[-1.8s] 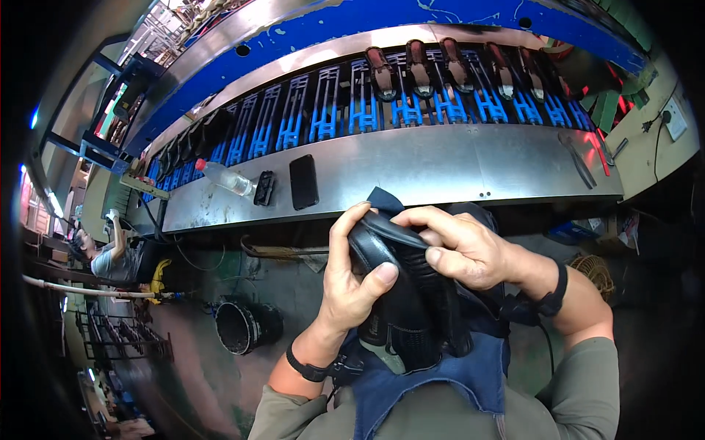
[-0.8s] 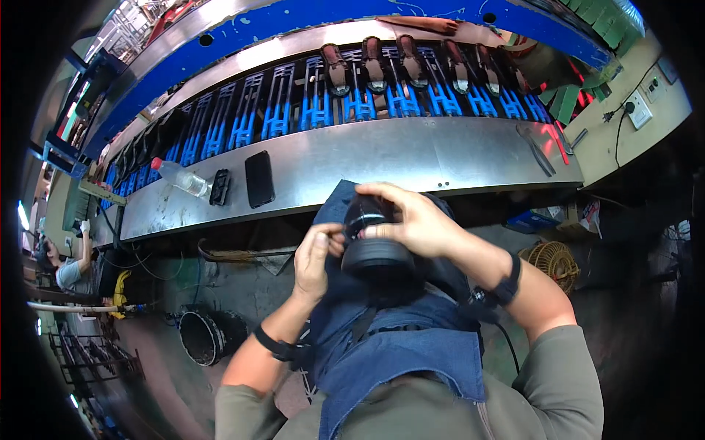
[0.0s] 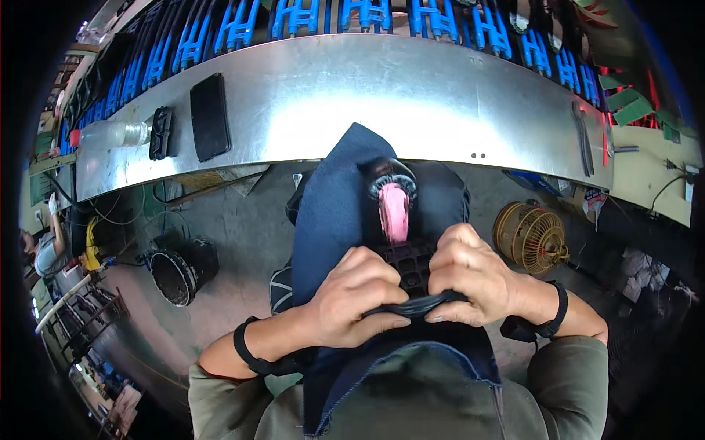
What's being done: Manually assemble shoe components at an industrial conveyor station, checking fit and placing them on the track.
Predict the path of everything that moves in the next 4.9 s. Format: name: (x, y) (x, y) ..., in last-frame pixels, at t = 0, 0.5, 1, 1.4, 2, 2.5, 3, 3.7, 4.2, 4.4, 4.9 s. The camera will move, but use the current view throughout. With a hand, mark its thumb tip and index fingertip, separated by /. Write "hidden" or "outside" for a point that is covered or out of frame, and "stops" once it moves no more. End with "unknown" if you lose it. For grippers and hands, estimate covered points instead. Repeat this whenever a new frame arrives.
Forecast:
black shoe on green last: (393, 209) (388, 147) (414, 424) outside (394, 398) (481, 339) (238, 22) hidden hidden hidden hidden
black shoe on green last: outside outside outside outside outside outside outside (537, 132) (535, 93) (531, 93) (613, 240)
left hand: (403, 322)/(403, 296) (381, 202)/(374, 178) (399, 323)/(418, 238) (283, 333)/(245, 138) (396, 271)/(354, 201) (423, 295)/(438, 230) outside/(224, 1) (489, 48)/(527, 1) unknown
right hand: (430, 316)/(436, 289) (404, 201)/(414, 168) (434, 314)/(403, 276) (515, 259)/(541, 119) (407, 271)/(426, 206) (531, 218)/(500, 204) outside (541, 171)/(534, 147) (501, 137)/(527, 117) (502, 135)/(528, 116) (584, 166)/(616, 135)

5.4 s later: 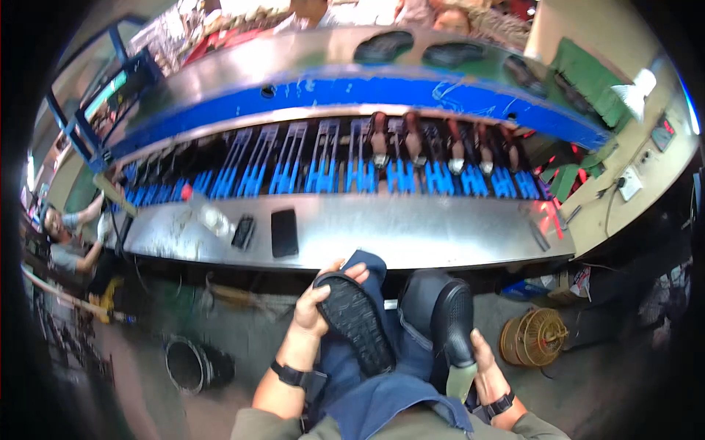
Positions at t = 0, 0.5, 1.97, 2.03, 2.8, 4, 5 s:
black shoe on green last: (455, 333) (425, 345) (469, 341) (472, 338) (509, 309) (425, 332) (422, 331)
black rubber sole: (356, 322) (367, 317) (423, 335) (424, 333) (458, 304) (422, 311) (411, 317)
left hand: (325, 288)/(346, 259) (327, 276)/(382, 275) (435, 353)/(440, 307) (435, 360)/(439, 307) (461, 335)/(463, 276) (396, 323)/(404, 278) (380, 286)/(385, 269)
right hand: (476, 328)/(447, 323) (450, 334)/(409, 327) (467, 347)/(416, 342) (467, 345)/(415, 342) (488, 305)/(447, 300) (411, 325)/(416, 267) (429, 362)/(432, 319)

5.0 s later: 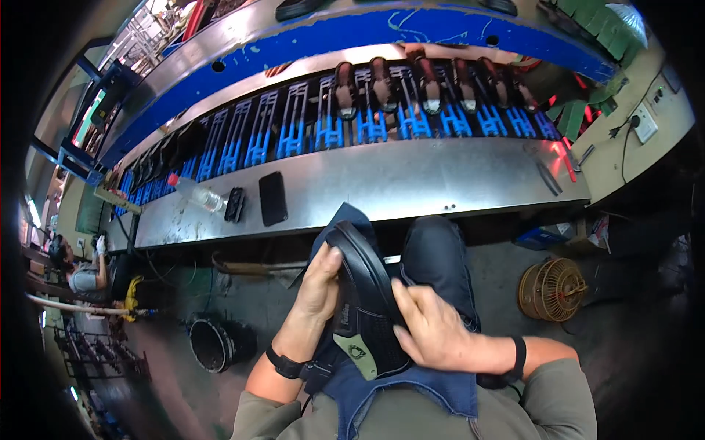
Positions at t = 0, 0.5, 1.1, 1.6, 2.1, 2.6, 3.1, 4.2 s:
black shoe on green last: (361, 302) (378, 257) (390, 252) (383, 225) (388, 225) (388, 284) (375, 282) (296, 147)
black rubber sole: (377, 280) (381, 312) (402, 294) (392, 250) (388, 233) (388, 286) (364, 244) (303, 156)
left hand: (336, 249)/(350, 228) (358, 257)/(361, 249) (405, 343)/(404, 338) (390, 266)/(381, 248) (383, 235)/(377, 224) (376, 250)/(402, 228) (374, 258)/(362, 234) (289, 122)/(286, 125)
right hand: (401, 331)/(396, 283) (375, 282)/(364, 220) (433, 334)/(434, 321) (402, 261)/(404, 235) (394, 244)/(401, 220) (397, 252)/(380, 249) (379, 259)/(379, 223) (349, 126)/(363, 107)

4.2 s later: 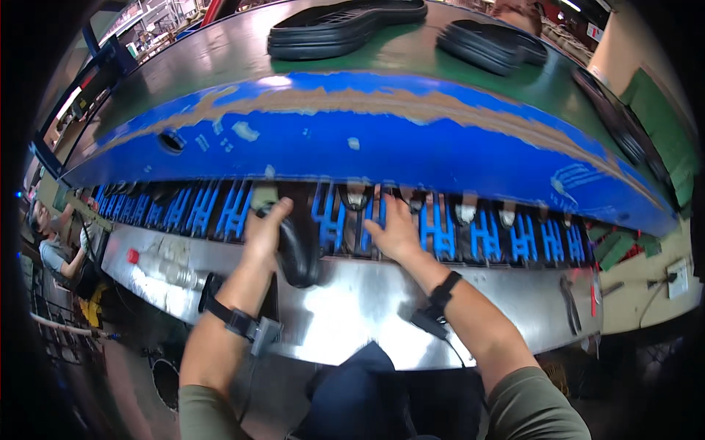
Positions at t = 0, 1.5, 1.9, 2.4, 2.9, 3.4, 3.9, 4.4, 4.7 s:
black shoe on green last: (356, 196) outside outside outside outside hidden hidden outside outside
black rubber sole: (606, 110) outside (343, 412) outside outside outside outside outside outside
left hand: (287, 200)/(281, 196) outside/(340, 438) (340, 372)/(322, 345) outside outside outside outside outside outside
right hand: (368, 221)/(390, 195) (483, 369)/(500, 333) outside/(468, 415) (489, 414)/(440, 422) outside outside outside outside outside

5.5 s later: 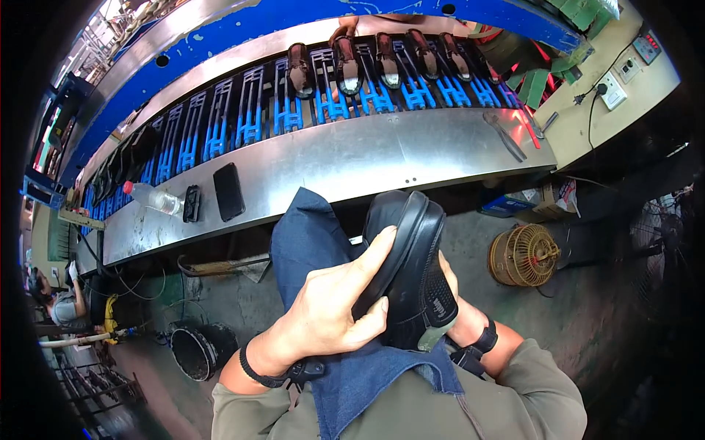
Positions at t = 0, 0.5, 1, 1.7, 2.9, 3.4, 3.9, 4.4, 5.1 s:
black shoe on green last: (419, 275) (278, 291) (298, 302) (321, 323) (352, 265) (352, 229) (349, 196) (355, 203) (334, 235)
black rubber sole: (394, 258) (290, 247) (327, 281) (353, 297) (354, 271) (367, 285) (355, 216) (359, 217) (322, 188)
left hand: (378, 302)/(389, 229) (229, 258)/(282, 226) (271, 283)/(288, 219) (316, 290)/(281, 228) (304, 218)/(329, 209) (362, 335)/(366, 329) (349, 222)/(344, 215) (351, 220)/(348, 207) (342, 227)/(309, 169)
right hand: (436, 249)/(395, 247) (330, 325)/(321, 275) (314, 284)/(294, 222) (348, 275)/(310, 236) (353, 205)/(348, 204) (394, 328)/(397, 316) (357, 221)/(368, 206) (364, 207)/(358, 197) (344, 218)/(343, 157)

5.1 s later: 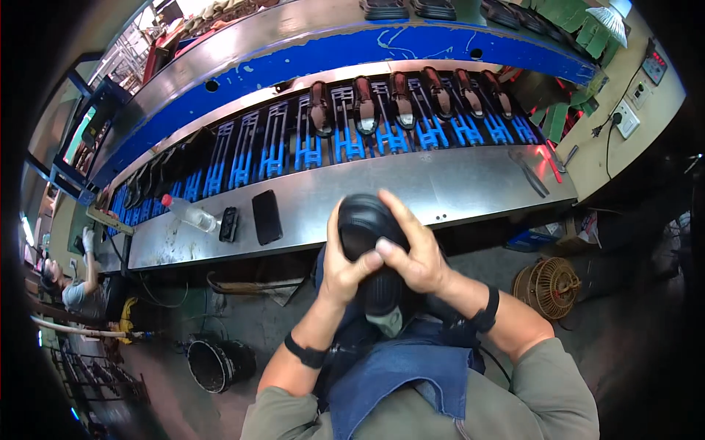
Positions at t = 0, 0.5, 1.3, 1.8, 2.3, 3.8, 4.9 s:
black shoe on green last: (374, 262) (435, 258) (271, 156) (255, 140) stops
black shoe on green last: (321, 108) (321, 108) (316, 126) (344, 168) (446, 210) (460, 285) (417, 331)
black rubber sole: (366, 220) (431, 273) (273, 164) (257, 147) stops
black rubber sole: (384, 9) (384, 9) (384, 9) (384, 9) (384, 9) (354, 294) (377, 308)
left hand: (380, 256)/(350, 201) (403, 312)/(385, 269) (265, 152)/(256, 146) (340, 190)/(359, 182) (394, 208)/(389, 199) (324, 254)/(312, 248) (360, 293)/(395, 279)
right hand: (381, 247)/(383, 193) (494, 234)/(475, 231) (327, 119)/(327, 122) (409, 191)/(391, 181) (456, 242)/(457, 215) (480, 234)/(430, 251) (446, 327)/(398, 317)

